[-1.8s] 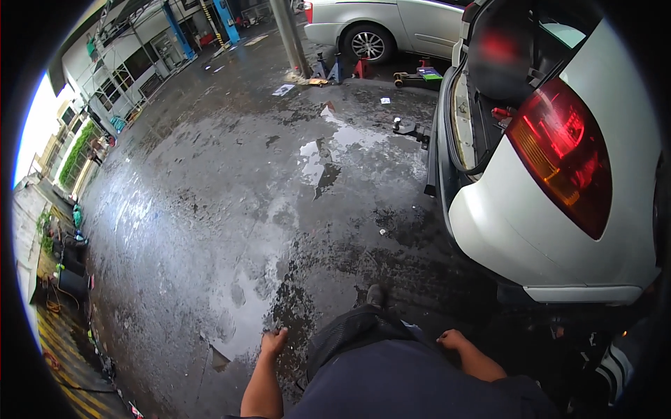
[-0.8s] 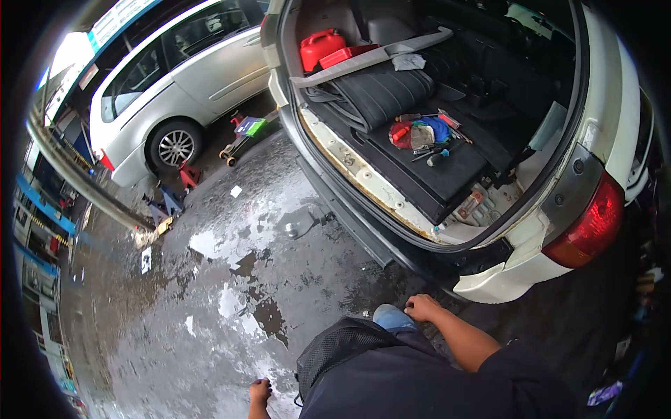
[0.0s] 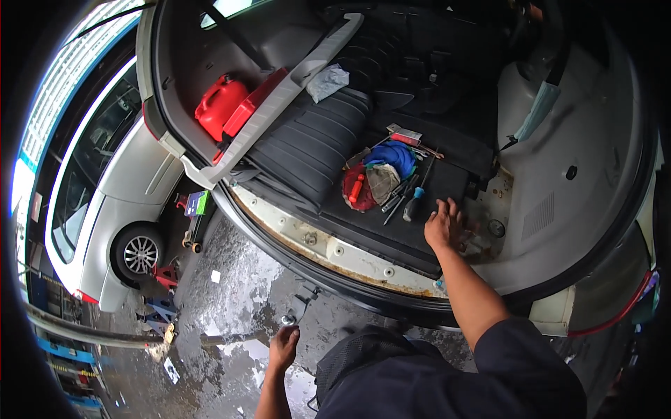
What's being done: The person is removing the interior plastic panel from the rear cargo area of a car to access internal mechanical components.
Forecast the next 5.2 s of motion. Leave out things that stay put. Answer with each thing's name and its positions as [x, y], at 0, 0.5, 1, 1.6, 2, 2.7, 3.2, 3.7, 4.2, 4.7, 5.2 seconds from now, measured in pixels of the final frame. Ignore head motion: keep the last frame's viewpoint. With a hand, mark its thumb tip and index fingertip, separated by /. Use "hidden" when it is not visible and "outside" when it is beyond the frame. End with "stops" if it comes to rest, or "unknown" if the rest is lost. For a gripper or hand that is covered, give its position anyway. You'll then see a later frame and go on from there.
red LED bulb box: [405, 135] [405, 135] [414, 141] [406, 114] [388, 120] [385, 109] [382, 109] [370, 123] [308, 91] stops
left hand: [297, 330]/[297, 327] [395, 175]/[395, 157] [409, 149]/[416, 135] [400, 106]/[406, 102] [378, 116]/[386, 109] [379, 105]/[379, 99] [374, 104]/[373, 98] [364, 118]/[365, 106] [308, 106]/[297, 91] [358, 136]/[361, 116] [387, 179]/[397, 167]

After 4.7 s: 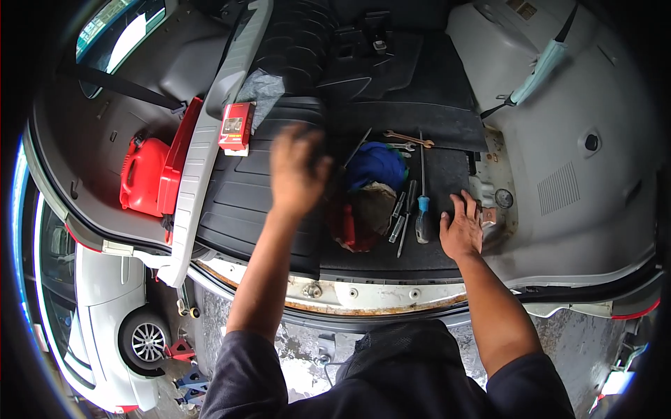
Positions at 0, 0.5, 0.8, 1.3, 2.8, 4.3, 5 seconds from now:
bundle of multicolored round rags: [369, 196] [367, 199] [365, 153] [236, 157] [271, 184] stops
long screwdriver with blue and black handle: [424, 198] [424, 198] [424, 198] [424, 198] [424, 198] [477, 213] [469, 342]
left hand: [323, 160]/[318, 132] [373, 193]/[379, 174] [340, 137]/[338, 132] [202, 118]/[191, 112] [263, 171]/[254, 155] [264, 164]/[254, 149] [268, 160]/[258, 145]

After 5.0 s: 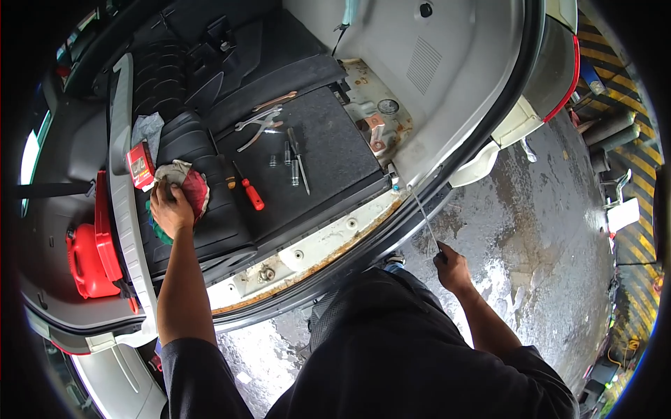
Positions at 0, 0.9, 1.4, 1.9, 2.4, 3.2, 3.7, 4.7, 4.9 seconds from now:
long screwdriver with blue and black handle: [433, 239] [429, 243] [338, 171] [321, 175] stops
left hand: [174, 184]/[162, 177] [173, 189]/[161, 182] [182, 187]/[170, 179] [177, 189]/[163, 185] [327, 80]/[333, 79] [383, 93]/[396, 114] [392, 98]/[402, 113] outside outside
right hand: [441, 255]/[440, 244] [432, 257]/[434, 254] [340, 187]/[342, 166] [383, 127]/[378, 89] unknown

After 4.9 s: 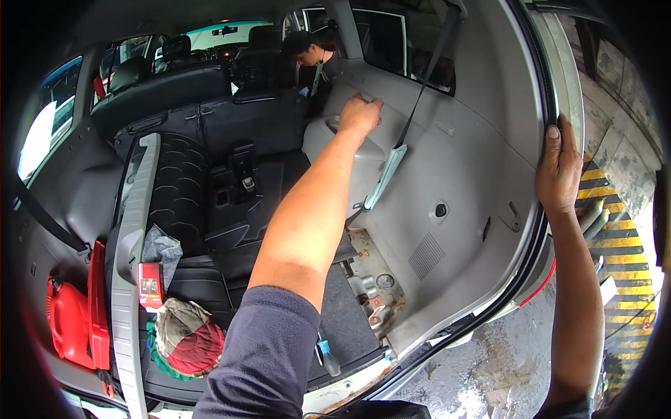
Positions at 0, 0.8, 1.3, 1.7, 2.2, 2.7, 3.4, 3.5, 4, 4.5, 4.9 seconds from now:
black rubber door seal: [541, 230] [545, 226] [586, 273] [565, 228] [564, 189] stops
large gray plastic side trim panel: [428, 211] [428, 211] [428, 211] [428, 211] [440, 183] [435, 183] [434, 183] [426, 182] [425, 235] [421, 233] [428, 242]
left hand: [383, 100]/[361, 96] [413, 316]/[406, 290] [328, 349]/[321, 325] [485, 259]/[503, 234] [521, 222]/[530, 214] [539, 219]/[537, 215] [503, 214]/[499, 213] [497, 211]/[493, 210] [503, 213]/[496, 213] [488, 210]/[491, 213] [475, 211]/[483, 204]
right hand: [556, 125]/[560, 112] [546, 119]/[548, 127] [569, 195]/[577, 190] [536, 198]/[558, 170] [540, 227]/[549, 205] [511, 234]/[542, 222] [487, 237]/[500, 227] [483, 240]/[497, 227] [442, 305]/[447, 303] [443, 308]/[446, 306] [456, 298]/[470, 282]

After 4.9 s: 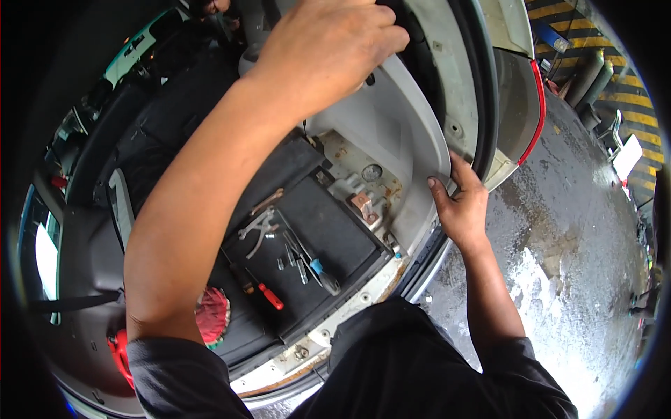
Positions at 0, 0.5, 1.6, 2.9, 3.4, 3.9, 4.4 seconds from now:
large gray plastic side trim panel: [388, 120] [357, 128] [329, 69] [361, 130] [363, 136] [384, 136] [352, 92]
left hand: [380, 64]/[385, 50] [388, 59]/[394, 61] [416, 55]/[414, 57] [380, 69]/[374, 73] [383, 69]/[378, 72] [369, 70]/[400, 15] [269, 239]/[250, 223]
right hand: [434, 177]/[446, 152] [399, 99]/[405, 77] [409, 92]/[406, 72] [424, 169]/[423, 146] [429, 170]/[427, 147] [432, 161]/[431, 142] [431, 151]/[431, 137]

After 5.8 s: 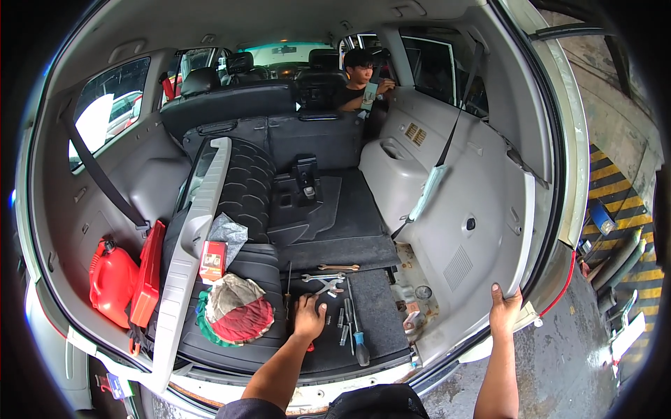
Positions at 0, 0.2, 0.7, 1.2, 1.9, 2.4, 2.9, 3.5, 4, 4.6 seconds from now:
large gray plastic side trim panel: hidden [458, 219] [463, 218] [456, 216] [468, 214] [485, 191] [481, 198] [480, 213] [441, 196] [457, 195]
left hand: [324, 305]/[318, 295] [325, 305]/[318, 295] [324, 304]/[319, 294] [322, 304]/[315, 294] [319, 303]/[312, 293] [347, 253]/[333, 234] [485, 180]/[448, 185] [491, 194]/[462, 194] [505, 197]/[471, 194] [517, 192]/[501, 186]

